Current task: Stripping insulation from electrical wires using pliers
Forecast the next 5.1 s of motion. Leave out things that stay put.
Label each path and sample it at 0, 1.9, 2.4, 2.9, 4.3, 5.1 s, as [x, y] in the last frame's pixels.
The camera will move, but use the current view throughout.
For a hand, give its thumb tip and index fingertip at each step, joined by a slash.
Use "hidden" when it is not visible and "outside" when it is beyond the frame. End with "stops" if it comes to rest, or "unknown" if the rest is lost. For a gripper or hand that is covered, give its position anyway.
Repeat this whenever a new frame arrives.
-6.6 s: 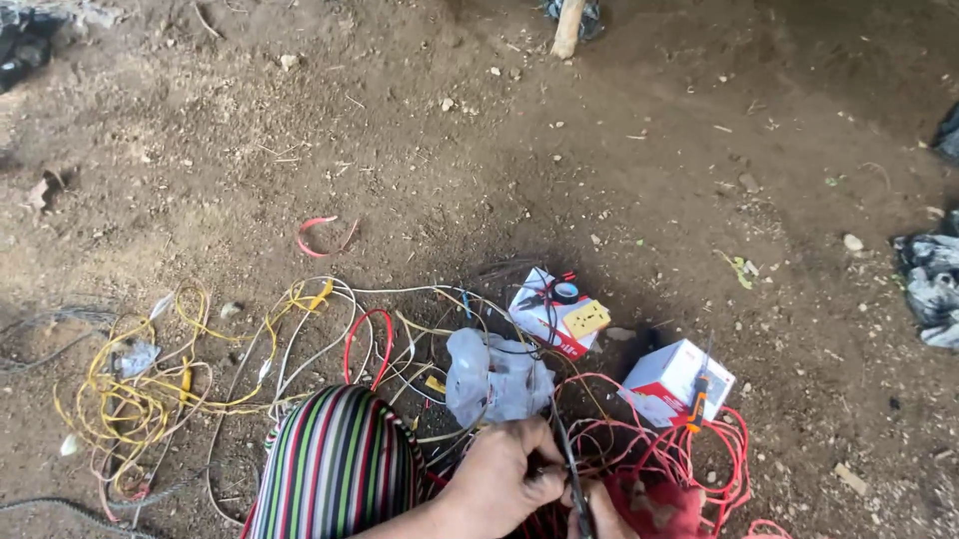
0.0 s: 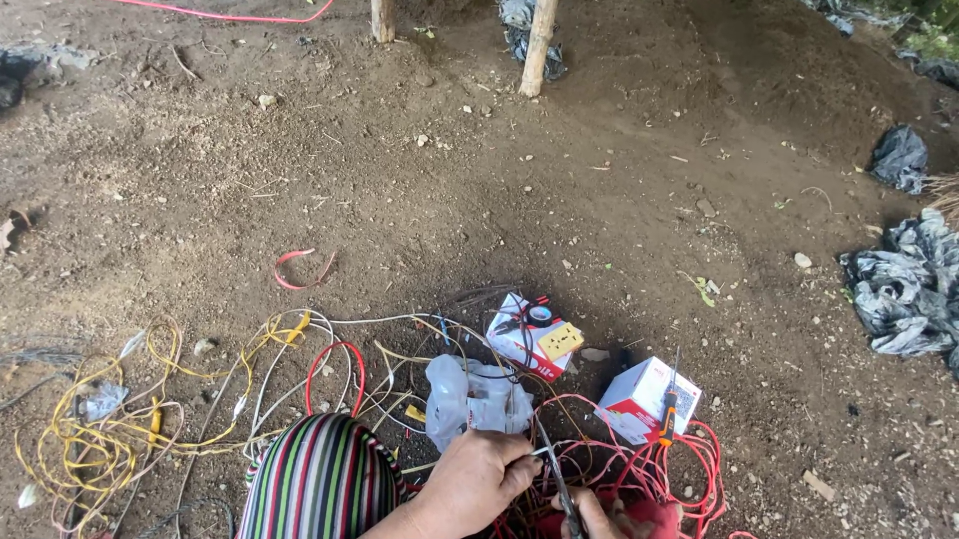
metal cutting pliers with pale green handles: [566, 500] hidden hidden [555, 481] [554, 497] [560, 496]
thin grey-white electrical wire: [541, 451] [509, 416] [509, 412] [525, 431] [530, 435] [536, 441]
left hand: [526, 471]/[522, 471] [511, 444]/[515, 442] [517, 433]/[517, 438] [525, 459]/[525, 458] [531, 461]/[530, 463] [532, 469]/[537, 463]

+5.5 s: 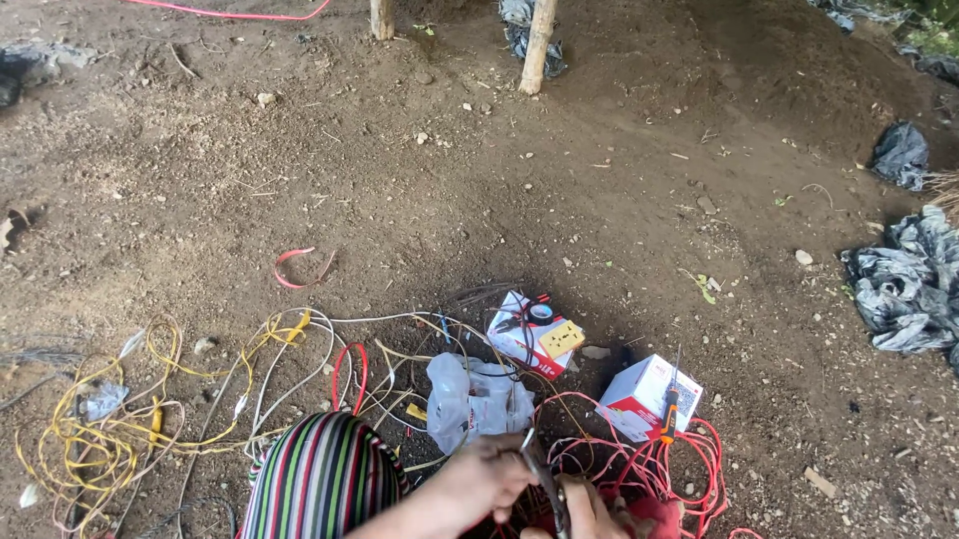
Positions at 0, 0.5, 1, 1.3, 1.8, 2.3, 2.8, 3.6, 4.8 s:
metal cutting pliers with pale green handles: [556, 502] [548, 484] [563, 480] [562, 490] [567, 503] [545, 487] [553, 491] [572, 487] [546, 488]
thin grey-white electrical wire: [527, 440] [535, 434] [555, 426] [554, 423] [540, 440] [527, 456] [522, 456] [512, 456] [505, 455]
left hand: [522, 465]/[539, 478] [527, 476]/[528, 429] [548, 462]/[552, 451] [546, 457]/[546, 442] [525, 500]/[535, 486] [512, 464]/[522, 459] [534, 465]/[535, 477] [531, 471]/[530, 475] [509, 471]/[513, 464]
right hand: [521, 535]/[555, 480] [540, 516]/[545, 475] [551, 502]/[544, 484] [549, 508]/[550, 485] [534, 530]/[569, 468] [520, 518]/[529, 486] [518, 526]/[562, 476] [538, 528]/[575, 473] outside/[555, 473]

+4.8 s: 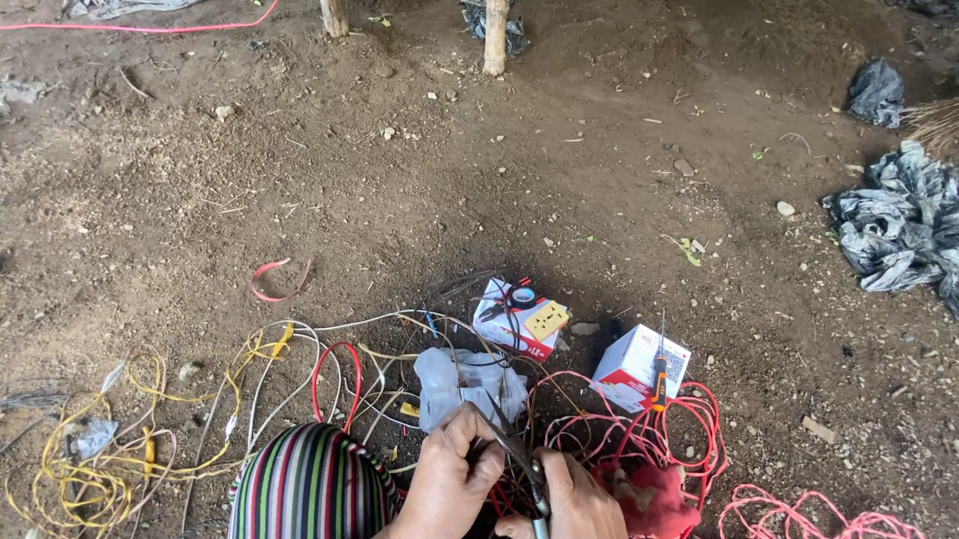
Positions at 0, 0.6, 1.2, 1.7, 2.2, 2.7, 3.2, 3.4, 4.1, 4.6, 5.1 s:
metal cutting pliers with pale green handles: [533, 470] [583, 469] [604, 462] [535, 474] [536, 463] stops
thin grey-white electrical wire: [482, 443] [438, 382] [477, 411] [493, 430] [497, 430] [497, 435] [497, 440] [498, 440] [503, 443] [508, 446] [512, 441]
left hand: [488, 459]/[490, 451] [433, 396]/[435, 399] [485, 422]/[484, 430] [490, 443]/[499, 438] [487, 451]/[506, 439] [503, 458]/[510, 446] [500, 453]/[501, 452] [501, 456]/[504, 448] [504, 462]/[513, 451] [508, 461]/[507, 456] [508, 458]/[519, 449]
right hand: [493, 528]/[542, 455] [554, 514]/[589, 465] [568, 511]/[593, 456] [508, 523]/[539, 451] [547, 488]/[538, 442] [547, 485]/[541, 442] [502, 511]/[541, 443] [501, 512]/[540, 448] [550, 494]/[542, 448] [506, 517]/[547, 457] [541, 493]/[542, 447]

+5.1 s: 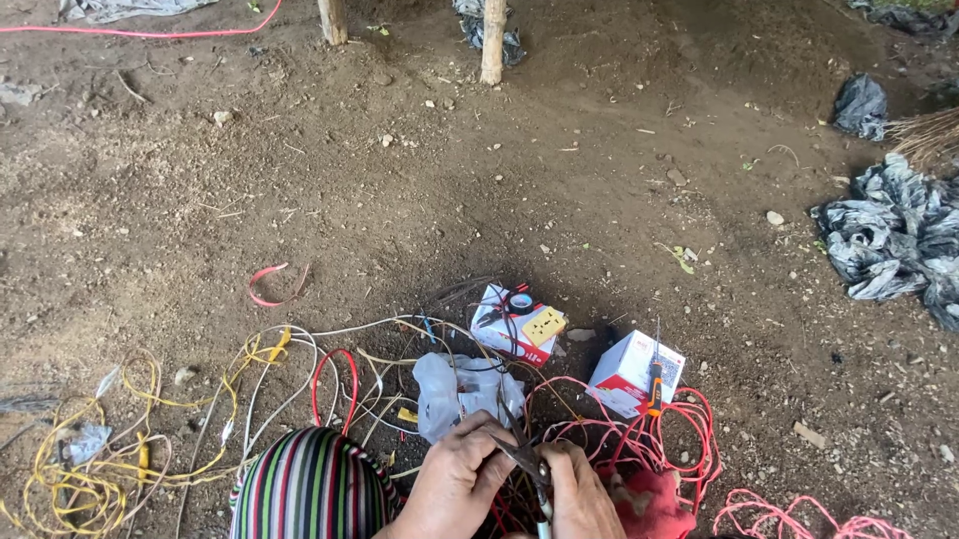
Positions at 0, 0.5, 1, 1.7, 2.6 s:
metal cutting pliers with pale green handles: [539, 470] [537, 473] [534, 474] [534, 490] [516, 501]
thin grey-white electrical wire: [509, 448] [504, 445] [505, 449] hidden [485, 420]
left hand: [506, 465]/[517, 455] [501, 458]/[511, 455] [501, 464]/[513, 461] [494, 481]/[505, 479] [488, 428]/[500, 427]
right hand: [538, 500]/[539, 453] [509, 526]/[539, 459] [536, 488]/[533, 451] [489, 537]/[541, 461] [533, 499]/[539, 497]

